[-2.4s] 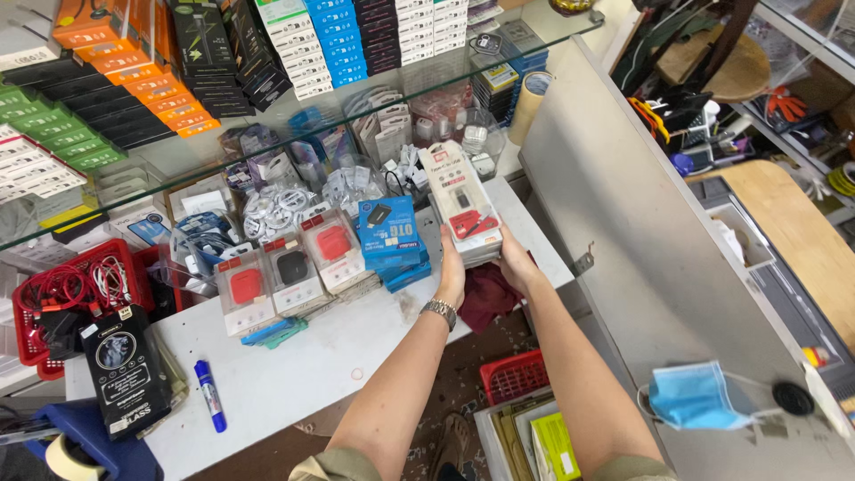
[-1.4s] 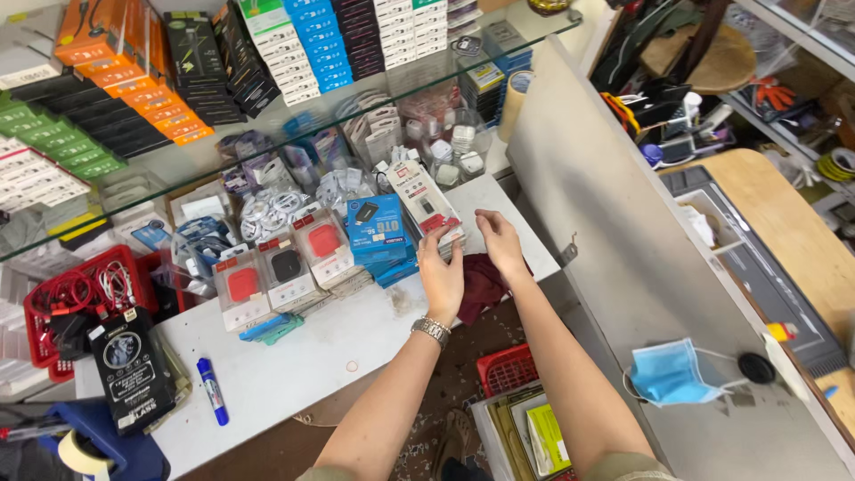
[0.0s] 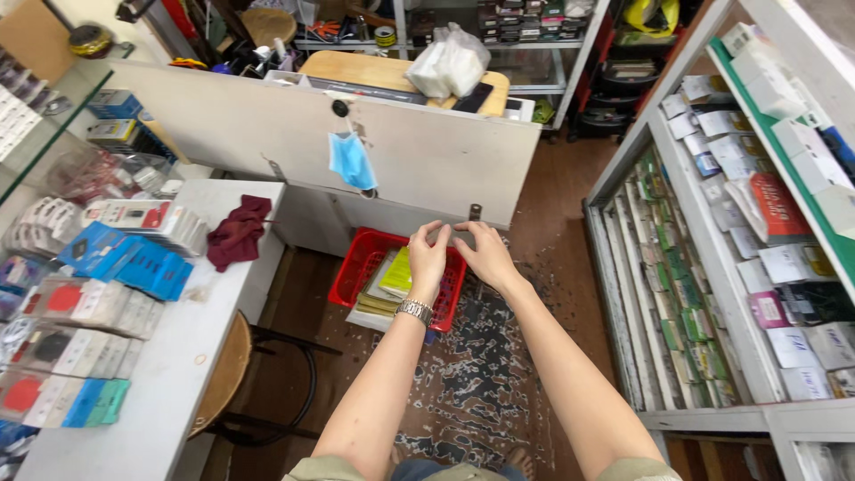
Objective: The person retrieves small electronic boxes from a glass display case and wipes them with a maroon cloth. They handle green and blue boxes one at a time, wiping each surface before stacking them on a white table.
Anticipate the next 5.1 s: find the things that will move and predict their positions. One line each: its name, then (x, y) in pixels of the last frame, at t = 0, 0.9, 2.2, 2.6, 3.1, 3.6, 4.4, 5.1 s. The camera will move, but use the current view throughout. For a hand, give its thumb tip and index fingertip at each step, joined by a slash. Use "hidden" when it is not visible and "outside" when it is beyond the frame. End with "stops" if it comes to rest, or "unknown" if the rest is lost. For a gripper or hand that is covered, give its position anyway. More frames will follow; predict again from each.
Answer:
green converter box: hidden hidden (445, 61) (445, 61) (445, 61) (443, 71) (441, 39) (483, 0)
green converter box: hidden hidden (459, 74) (459, 74) (459, 74) (462, 82) (463, 58) (506, 1)
left hand: (448, 227)/(440, 223) (574, 158)/(569, 158) (495, 45)/(483, 59) (463, 67)/(456, 79) (441, 84)/(440, 94) (437, 84)/(435, 95) (437, 80)/(435, 89) (475, 42)/(470, 53)
right hand: (456, 241)/(458, 227) (594, 158)/(594, 150) (514, 59)/(513, 62) (487, 77)/(488, 84) (471, 77)/(476, 82) (471, 83)/(470, 87) (475, 76)/(472, 81) (519, 24)/(512, 28)

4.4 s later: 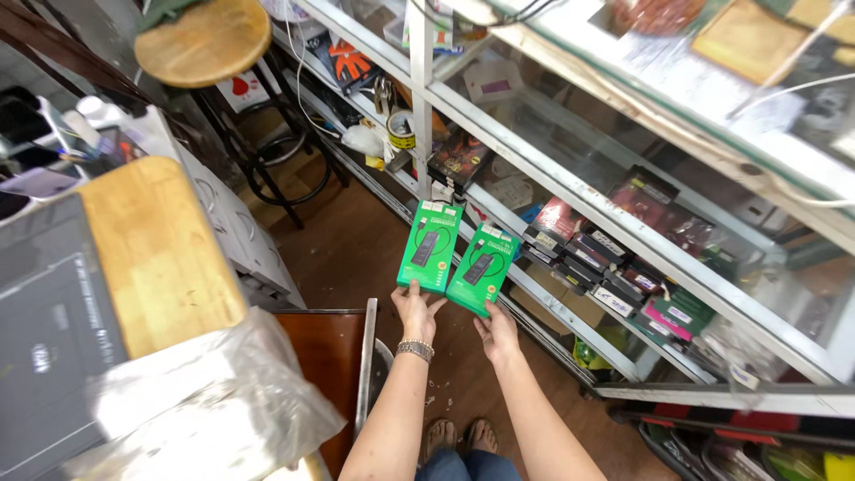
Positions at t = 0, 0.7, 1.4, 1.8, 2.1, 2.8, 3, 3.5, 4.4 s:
green converter box: (430, 247) (457, 316) outside outside outside outside outside outside outside
green converter box: (482, 269) (531, 334) outside outside outside hidden hidden outside outside
left hand: (414, 279)/(410, 281) (431, 338)/(426, 332) outside/(388, 473) outside outside outside outside outside outside
right hand: (488, 301)/(488, 296) (542, 366)/(538, 345) outside outside outside outside outside outside outside

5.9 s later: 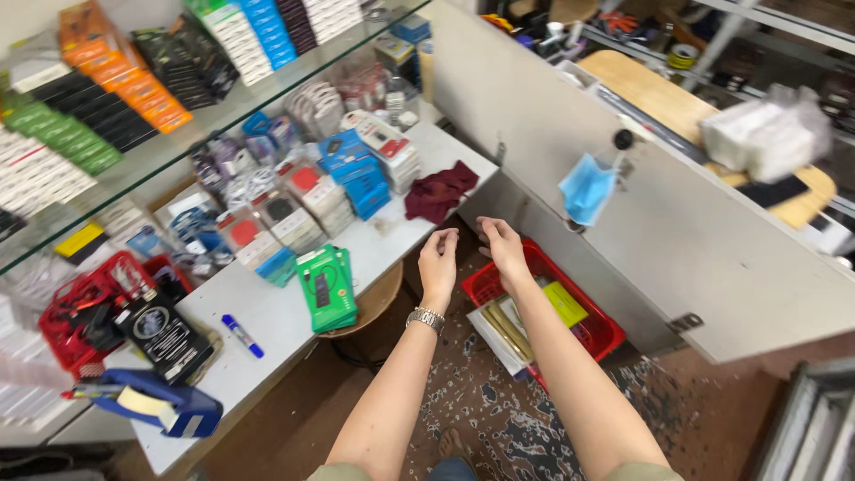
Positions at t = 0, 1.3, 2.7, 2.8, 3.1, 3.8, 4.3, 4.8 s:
blue 4-in-1 converter box: (744, 146) (744, 146) (744, 146) (744, 146) (744, 146) (713, 168) (724, 154) (785, 106)
stack of blue converter boxes: hidden hidden hidden hidden hidden (696, 187) (702, 192) (750, 157)
left hand: (452, 234)/(455, 232) outside (778, 150)/(753, 151) (763, 151)/(741, 154) (713, 160)/(699, 162) (692, 171)/(681, 173) (700, 173)/(688, 178) (748, 139)/(728, 144)
right hand: (487, 222)/(479, 220) outside (763, 173)/(752, 179) (751, 175)/(741, 181) (725, 178)/(725, 186) (712, 180)/(708, 185) (713, 186)/(703, 191) (765, 148)/(746, 155)

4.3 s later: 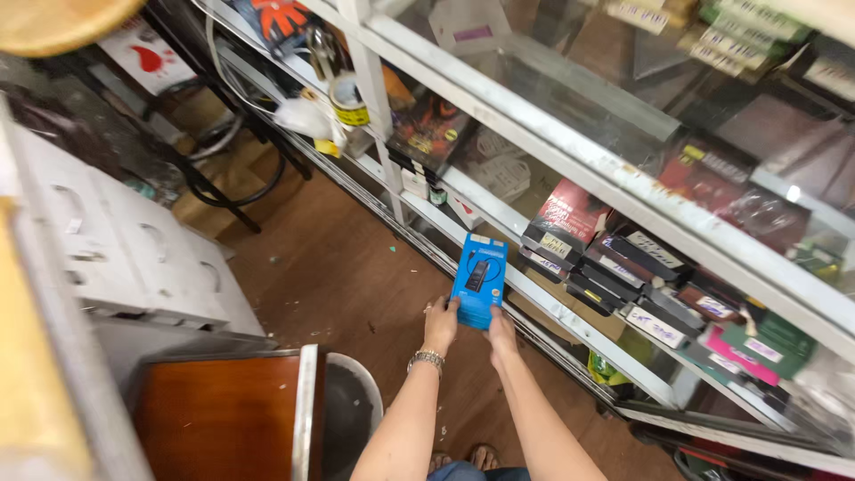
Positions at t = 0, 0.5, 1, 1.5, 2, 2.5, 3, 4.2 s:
blue 4-in-1 converter box: (480, 275) (465, 283) (512, 457) outside hidden hidden hidden hidden
stack of blue converter boxes: (473, 318) (460, 347) outside outside outside hidden hidden hidden
left hand: (457, 296)/(451, 293) (434, 320)/(418, 309) (447, 466)/(427, 410) outside outside unknown
right hand: (494, 305)/(491, 303) (493, 318)/(477, 313) (545, 393)/(517, 369) outside outside unknown

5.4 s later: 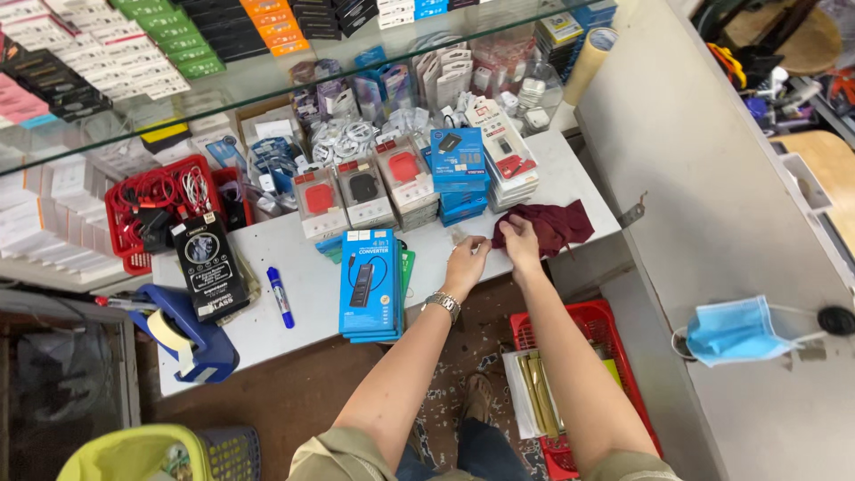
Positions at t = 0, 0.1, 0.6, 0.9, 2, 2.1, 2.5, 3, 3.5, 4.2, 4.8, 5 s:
blue 4-in-1 converter box: (369, 281) (369, 281) (369, 281) (369, 281) (367, 256) (376, 261) (378, 243) (387, 235) (385, 207) (393, 218) (359, 240) (342, 230)
maroon cloth: (548, 226) (549, 227) (485, 223) (490, 217) (365, 267) (366, 251) (418, 196) (408, 179) (437, 177) (417, 171) (353, 205) (353, 233)
left hand: (488, 242)/(485, 240) (491, 237)/(487, 236) (466, 205)/(487, 204) (479, 227)/(488, 224) (350, 238)/(372, 235) (349, 227)/(378, 226) (365, 223)/(368, 209) (385, 225)/(373, 199) (393, 226)/(384, 203) (375, 207)/(369, 185) (314, 198)/(360, 181) (304, 200)/(354, 181)
right hand: (502, 221)/(511, 213) (503, 222)/(518, 207) (486, 208)/(484, 202) (492, 198)/(499, 191) (365, 294)/(380, 258) (367, 269)/(382, 237) (410, 181)/(428, 161) (413, 160)/(418, 150) (447, 153)/(445, 141) (409, 163)/(407, 139) (351, 228)/(351, 182) (347, 232)/(343, 192)

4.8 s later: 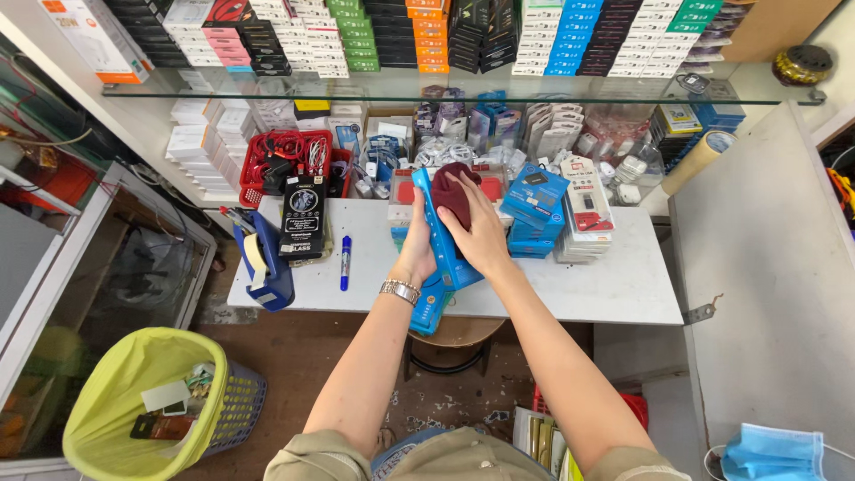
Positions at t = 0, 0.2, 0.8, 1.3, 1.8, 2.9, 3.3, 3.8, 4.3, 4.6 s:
blue 4-in-1 converter box: (440, 234) (428, 220) (401, 207) (411, 228) (441, 270) (439, 223) (435, 233) (439, 237) (434, 219) (436, 221)
maroon cloth: (453, 195) (445, 218) (452, 246) (485, 252) (415, 207) (461, 213) (470, 204) (459, 210) (462, 204) (456, 217)
left hand: (413, 188)/(453, 188) (405, 188)/(449, 187) (362, 192)/(400, 178) (357, 213)/(394, 200) (393, 215)/(423, 202) (449, 249)/(446, 202) (427, 205)/(432, 198) (447, 198)/(439, 191) (440, 200)/(410, 181) (437, 196)/(440, 192)
right hand: (437, 221)/(449, 184) (432, 223)/(440, 190) (452, 256)/(456, 226) (485, 239)/(496, 216) (417, 210)/(423, 175) (461, 179)/(459, 172) (470, 185)/(456, 188) (453, 178)/(450, 175) (448, 187)/(468, 167) (450, 177)/(450, 171)

